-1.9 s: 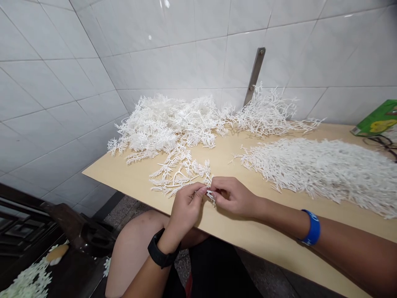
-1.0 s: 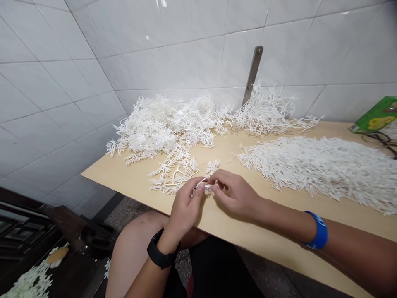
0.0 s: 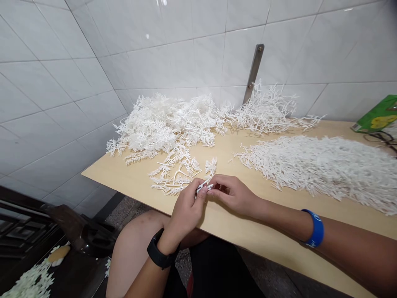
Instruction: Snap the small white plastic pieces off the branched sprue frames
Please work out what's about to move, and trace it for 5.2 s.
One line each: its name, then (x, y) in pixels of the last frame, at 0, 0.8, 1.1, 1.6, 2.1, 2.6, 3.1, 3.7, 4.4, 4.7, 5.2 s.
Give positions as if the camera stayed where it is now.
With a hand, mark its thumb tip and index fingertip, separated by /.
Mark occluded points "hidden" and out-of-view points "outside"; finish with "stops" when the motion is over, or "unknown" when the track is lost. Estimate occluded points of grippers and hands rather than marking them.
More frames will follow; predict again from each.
white branched plastic frame: (182, 174) (183, 175) (182, 174) (181, 173) (181, 173) (183, 175) (181, 174) (179, 174) (166, 181) (168, 183) (166, 185)
bunch of small white plastic sprigs: (204, 188) (201, 191) (201, 190) (192, 185) (194, 187) (200, 189) (200, 192) (201, 200) (198, 197) (207, 196) (206, 197)
left hand: (207, 187)/(208, 194) (201, 183)/(199, 194) (203, 183)/(202, 194) (191, 177)/(193, 187) (190, 177)/(197, 187) (201, 184)/(204, 194) (207, 188)/(209, 193) (194, 190)/(204, 183) (188, 184)/(193, 176) (204, 185)/(204, 173) (200, 182)/(209, 190)
right hand: (207, 193)/(210, 195) (210, 196)/(216, 205) (211, 195)/(221, 205) (224, 173)/(235, 182) (223, 166)/(242, 175) (207, 204)/(205, 201) (208, 205)/(212, 206) (215, 199)/(220, 206) (213, 195)/(219, 202) (214, 192)/(214, 198) (217, 191)/(214, 197)

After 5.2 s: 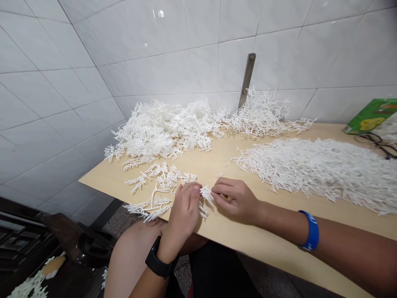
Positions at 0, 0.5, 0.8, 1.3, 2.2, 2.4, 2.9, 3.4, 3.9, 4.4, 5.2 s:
white branched plastic frame: (163, 190) (167, 189) (167, 189) (166, 190) (168, 193) (168, 193) (171, 193) (169, 191) stops
bunch of small white plastic sprigs: (203, 201) (203, 203) (203, 202) (205, 198) (208, 206) (210, 206) (211, 212) (200, 199) (202, 201) (200, 196) (201, 198)
left hand: (197, 186)/(206, 194) (204, 192)/(197, 205) (206, 194)/(200, 207) (206, 195)/(200, 207) (212, 202)/(215, 206) (212, 204)/(216, 208) (210, 206)/(211, 212) (202, 193)/(200, 201) (207, 197)/(201, 206) (204, 193)/(201, 200) (205, 193)/(198, 202)
right hand: (213, 195)/(211, 201) (207, 200)/(209, 199) (206, 201)/(209, 199) (210, 197)/(215, 203) (207, 207)/(216, 212) (210, 212)/(218, 214) (216, 209)/(228, 211) (213, 183)/(226, 193) (206, 201)/(220, 209) (208, 204)/(222, 214) (211, 191)/(215, 196)

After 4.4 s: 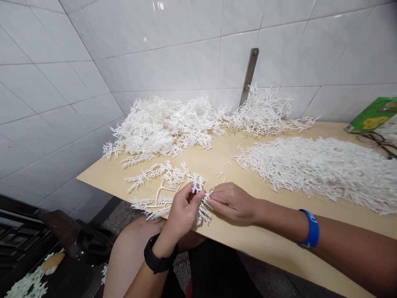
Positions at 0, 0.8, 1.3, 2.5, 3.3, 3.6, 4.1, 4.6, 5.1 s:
white branched plastic frame: (167, 189) (166, 189) (171, 190) (173, 184) stops
bunch of small white plastic sprigs: (200, 195) (201, 197) (203, 201) (200, 198) (197, 197) (200, 197) (189, 196) (194, 199) (196, 202)
left hand: (204, 191)/(201, 199) (205, 191)/(198, 201) (209, 200)/(201, 208) (209, 196)/(205, 200) (206, 194)/(202, 197) (207, 198)/(198, 205) (199, 190)/(198, 193) (203, 191)/(199, 196) (207, 197)/(206, 199)
right hand: (208, 203)/(222, 213) (211, 190)/(215, 195) (205, 208)/(219, 217) (205, 198)/(206, 196) (207, 194)/(208, 195) (204, 202)/(211, 205) (208, 207)/(220, 219) (213, 181)/(226, 193) (212, 183)/(220, 191)

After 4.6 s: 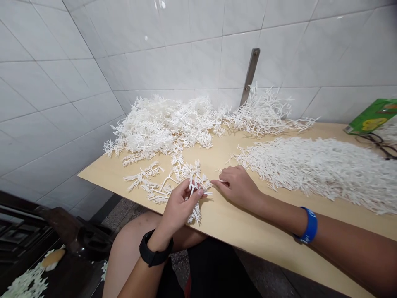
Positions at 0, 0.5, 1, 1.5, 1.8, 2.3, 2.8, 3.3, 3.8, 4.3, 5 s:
white branched plastic frame: (174, 180) (174, 182) (174, 182) (174, 180) (174, 180) (175, 181) (167, 181) (165, 182) (163, 181) (163, 181) (169, 185)
bunch of small white plastic sprigs: (194, 197) (197, 200) (196, 199) (189, 201) (192, 202) (201, 201) (192, 195) (184, 195) (184, 195) (190, 199) (202, 197)
left hand: (204, 189)/(200, 194) (207, 195)/(206, 197) (207, 195)/(208, 199) (198, 185)/(197, 191) (199, 187)/(200, 193) (208, 194)/(213, 180) (198, 183)/(200, 175) (179, 176)/(191, 186) (176, 176)/(189, 185) (185, 178)/(197, 190) (206, 189)/(212, 186)
right hand: (213, 180)/(226, 191) (212, 182)/(220, 190) (207, 202)/(213, 211) (216, 180)/(213, 184) (214, 183)/(208, 182) (207, 203)/(204, 201) (205, 205)/(195, 191) (213, 184)/(207, 172) (214, 181)/(212, 166) (222, 169)/(217, 168) (210, 208)/(210, 209)

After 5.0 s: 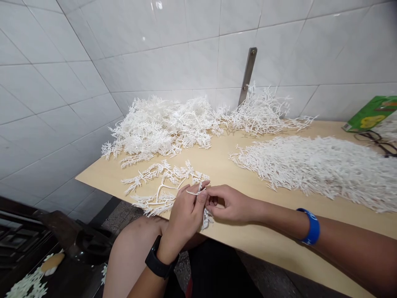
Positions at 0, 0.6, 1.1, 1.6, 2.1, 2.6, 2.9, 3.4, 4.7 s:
white branched plastic frame: (167, 186) (163, 192) (163, 193) (166, 192) (164, 193) (164, 194) (163, 194) (164, 193) (169, 193)
bunch of small white plastic sprigs: (200, 198) (195, 194) (197, 198) (195, 199) (194, 194) (197, 197) (196, 196) (197, 197) (191, 195)
left hand: (204, 190)/(211, 187) (205, 194)/(209, 198) (212, 198)/(210, 202) (208, 199)/(207, 206) (206, 195)/(205, 199) (208, 198)/(208, 200) (207, 197)/(206, 200) (209, 202)/(210, 205) (206, 198)/(207, 200)
right hand: (209, 209)/(209, 210) (210, 197)/(213, 199) (214, 202)/(215, 202) (219, 201)/(225, 202) (211, 187)/(206, 187) (205, 199)/(208, 199) (208, 197)/(206, 198) (213, 203)/(212, 202) (212, 192)/(215, 202)

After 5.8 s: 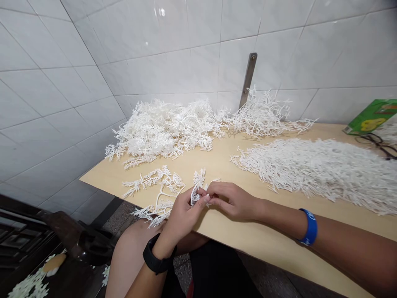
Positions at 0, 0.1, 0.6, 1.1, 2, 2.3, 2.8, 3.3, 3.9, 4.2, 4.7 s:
bunch of small white plastic sprigs: (195, 195) (195, 196) (196, 197) (195, 199) (202, 199) (187, 195) (184, 191) (172, 189) (187, 193) (196, 195) (197, 194)
left hand: (208, 195)/(207, 201) (208, 196)/(207, 202) (208, 199)/(208, 201) (211, 204)/(209, 208) (215, 202)/(213, 210) (202, 194)/(199, 206) (196, 188)/(195, 196) (184, 184)/(185, 192) (200, 190)/(200, 191) (205, 195)/(206, 193) (205, 195)/(205, 199)
right hand: (208, 202)/(210, 205) (209, 201)/(211, 205) (211, 200)/(214, 207) (214, 203)/(214, 211) (213, 201)/(218, 207) (214, 197)/(219, 203) (222, 174)/(217, 174) (219, 179)/(211, 175) (220, 176)/(212, 158) (209, 199)/(199, 188) (210, 199)/(210, 203)

